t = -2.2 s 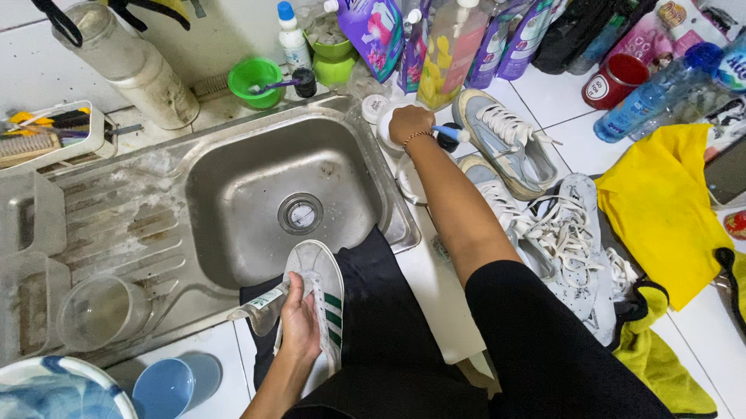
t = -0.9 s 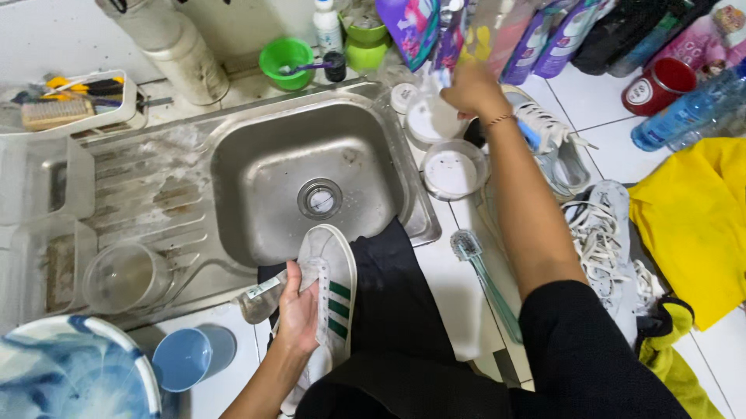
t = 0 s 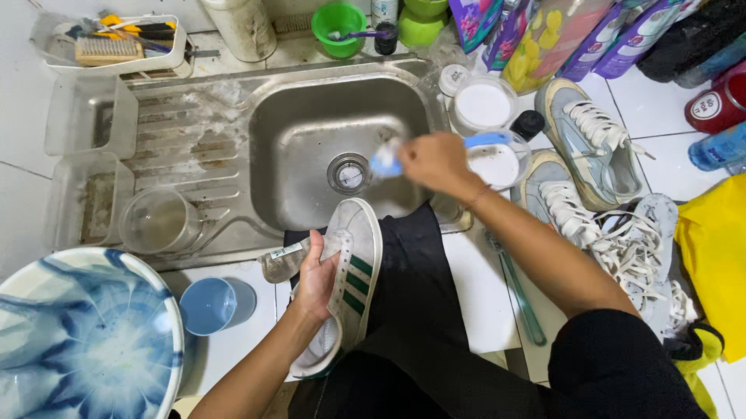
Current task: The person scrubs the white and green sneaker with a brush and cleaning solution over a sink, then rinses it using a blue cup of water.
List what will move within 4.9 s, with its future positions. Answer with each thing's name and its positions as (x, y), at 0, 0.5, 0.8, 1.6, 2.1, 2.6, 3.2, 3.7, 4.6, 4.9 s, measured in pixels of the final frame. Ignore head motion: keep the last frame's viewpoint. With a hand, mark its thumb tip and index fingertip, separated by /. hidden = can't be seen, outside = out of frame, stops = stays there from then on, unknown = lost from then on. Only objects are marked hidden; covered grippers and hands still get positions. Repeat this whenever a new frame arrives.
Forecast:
blue long-handled brush: (443, 152) (407, 155) (406, 170) (395, 185) (395, 185) (398, 173) (396, 178) (390, 195) (407, 174) (396, 194)
right hand: (400, 151)/(420, 166) (366, 173)/(391, 181) (364, 195)/(386, 200) (361, 212)/(378, 217) (363, 214)/(382, 213) (361, 202)/(381, 204) (363, 198)/(386, 205) (356, 227)/(379, 225) (372, 195)/(389, 198) (361, 226)/(387, 225)

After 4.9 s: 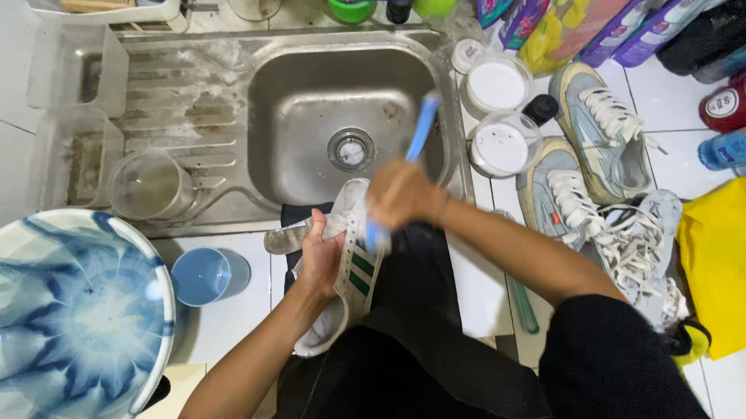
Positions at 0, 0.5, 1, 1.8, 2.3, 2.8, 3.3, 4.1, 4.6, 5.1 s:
blue long-handled brush: (402, 175) (402, 175) (406, 164) (425, 148) (415, 240) (415, 278) (407, 267) (429, 234) (407, 238) (402, 206)
left hand: (313, 222)/(371, 222) (313, 217)/(373, 218) (312, 220)/(371, 221) (311, 223)/(373, 222) (320, 228)/(372, 225) (311, 217)/(368, 213) (307, 210)/(365, 205) (297, 208)/(367, 214) (298, 213)/(366, 216) (307, 221)/(371, 217)
right hand: (364, 205)/(390, 206) (365, 207)/(387, 208) (369, 183)/(391, 189) (376, 146)/(397, 165) (384, 221)/(377, 189) (390, 268)/(374, 231) (376, 253)/(370, 218) (403, 225)/(390, 195) (377, 242)/(364, 214) (370, 199)/(362, 174)

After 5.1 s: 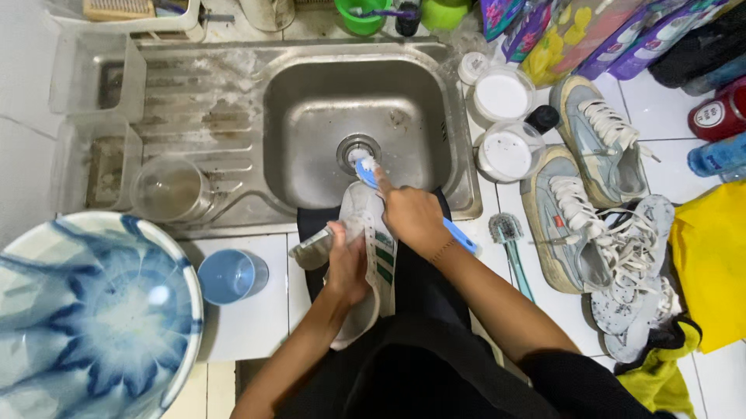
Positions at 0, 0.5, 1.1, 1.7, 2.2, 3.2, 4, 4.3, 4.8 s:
white sneaker with green stripes: (369, 261) (370, 256) (366, 256) (363, 256) (365, 253) (353, 258) (356, 265) (361, 267) (361, 270)
blue long-handled brush: (416, 206) (426, 246) (435, 270) (423, 201) (547, 98) (446, 145) (377, 171) (379, 179) (370, 204)
left hand: (327, 221)/(386, 217) (318, 221)/(378, 214) (316, 227)/(375, 214) (310, 229)/(369, 216) (378, 277)/(368, 233) (312, 235)/(355, 228) (298, 247)/(350, 230) (306, 249)/(355, 236) (298, 245)/(350, 231)
right hand: (386, 200)/(377, 177) (399, 240)/(392, 218) (406, 264)/(392, 243) (393, 208)/(402, 211) (520, 85)/(522, 84) (390, 152)/(410, 171) (337, 214)/(362, 213) (338, 226)/(363, 220) (326, 251)/(348, 246)

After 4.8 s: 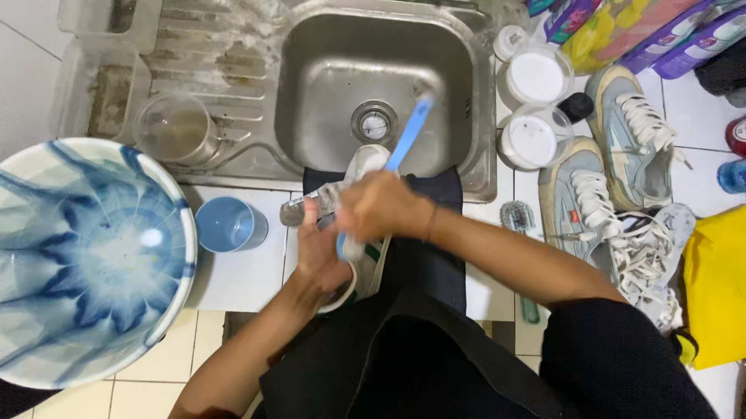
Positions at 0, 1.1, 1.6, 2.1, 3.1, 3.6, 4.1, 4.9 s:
white sneaker with green stripes: (366, 242) (361, 226) (360, 235) (353, 226) (353, 229) (349, 230) (353, 229) (362, 228)
blue long-handled brush: (386, 175) (367, 205) (408, 144) (396, 187) (381, 192) (399, 176) (439, 156) (452, 244)
left hand: (305, 207)/(361, 201) (293, 205)/(354, 204) (362, 258)/(358, 222) (372, 262)/(374, 261) (359, 263)/(362, 255) (360, 256)/(363, 235) (355, 255)/(355, 222) (371, 237)/(378, 221)
right hand: (333, 216)/(357, 214) (326, 251)/(349, 248) (356, 167)/(379, 173) (345, 213)/(374, 225) (333, 220)/(359, 229) (357, 189)/(377, 203) (393, 142)/(402, 157) (408, 239)/(402, 212)

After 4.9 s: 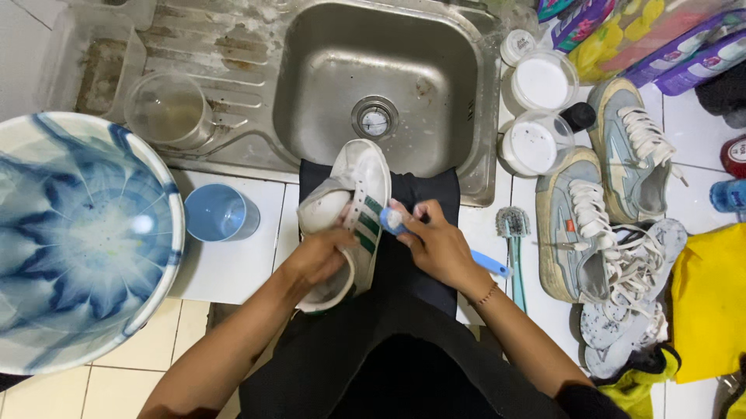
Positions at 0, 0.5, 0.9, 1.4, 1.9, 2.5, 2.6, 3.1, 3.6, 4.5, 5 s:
white sneaker with green stripes: (353, 223) (353, 229) (349, 228) (348, 229) (348, 227) (350, 225) (349, 228) (350, 227) (335, 208) (318, 173) (357, 148)
blue long-handled brush: (444, 244) (417, 228) (412, 232) (428, 241) (407, 218) (430, 249) (414, 228) (422, 232) (467, 261) (490, 232) (489, 234)
left hand: (362, 233)/(370, 217) (370, 234)/(378, 223) (356, 239)/(358, 217) (349, 245)/(356, 227) (348, 246)/(356, 225) (352, 246)/(357, 229) (345, 245)/(348, 237) (352, 239)/(358, 228) (320, 228)/(332, 198) (263, 213)/(306, 153) (314, 212)/(349, 141)
right hand: (399, 237)/(395, 209) (371, 219)/(367, 190) (367, 228)/(362, 194) (387, 237)/(382, 212) (360, 210)/(356, 189) (389, 241)/(383, 215) (366, 221)/(361, 202) (380, 226)/(372, 205) (423, 251)/(424, 247) (481, 212)/(476, 203) (478, 213)/(473, 235)

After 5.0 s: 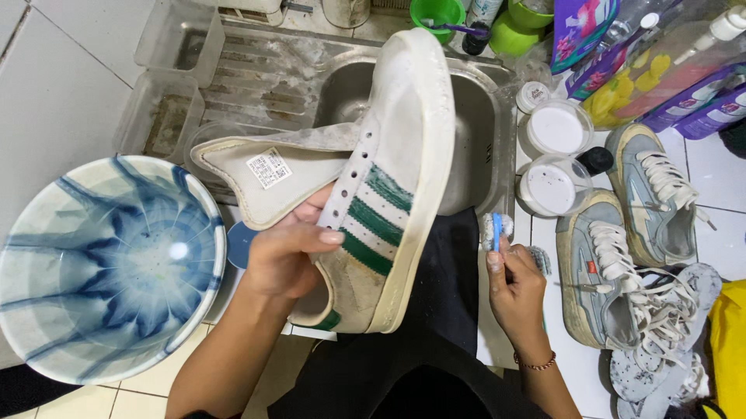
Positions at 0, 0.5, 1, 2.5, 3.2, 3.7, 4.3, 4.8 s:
white sneaker with green stripes: (379, 192) (383, 182) (383, 200) (411, 288) (394, 304) (395, 306) (367, 251) (367, 257)
blue long-handled brush: (506, 272) (503, 274) (506, 268) (491, 182) (419, 239) (411, 236) (448, 266) (424, 288)
left hand: (341, 247)/(373, 186) (395, 217)/(391, 179) (386, 204)/(400, 180) (415, 254)/(425, 263) (395, 269)/(407, 274) (391, 269)/(409, 278) (363, 237)/(368, 233) (356, 236)/(369, 241)
right hand: (494, 251)/(490, 273) (488, 259)/(489, 240) (492, 253)/(489, 239) (451, 198)/(448, 208) (398, 299)/(420, 292) (394, 301)/(418, 289) (399, 249)/(408, 232) (380, 279)/(378, 247)

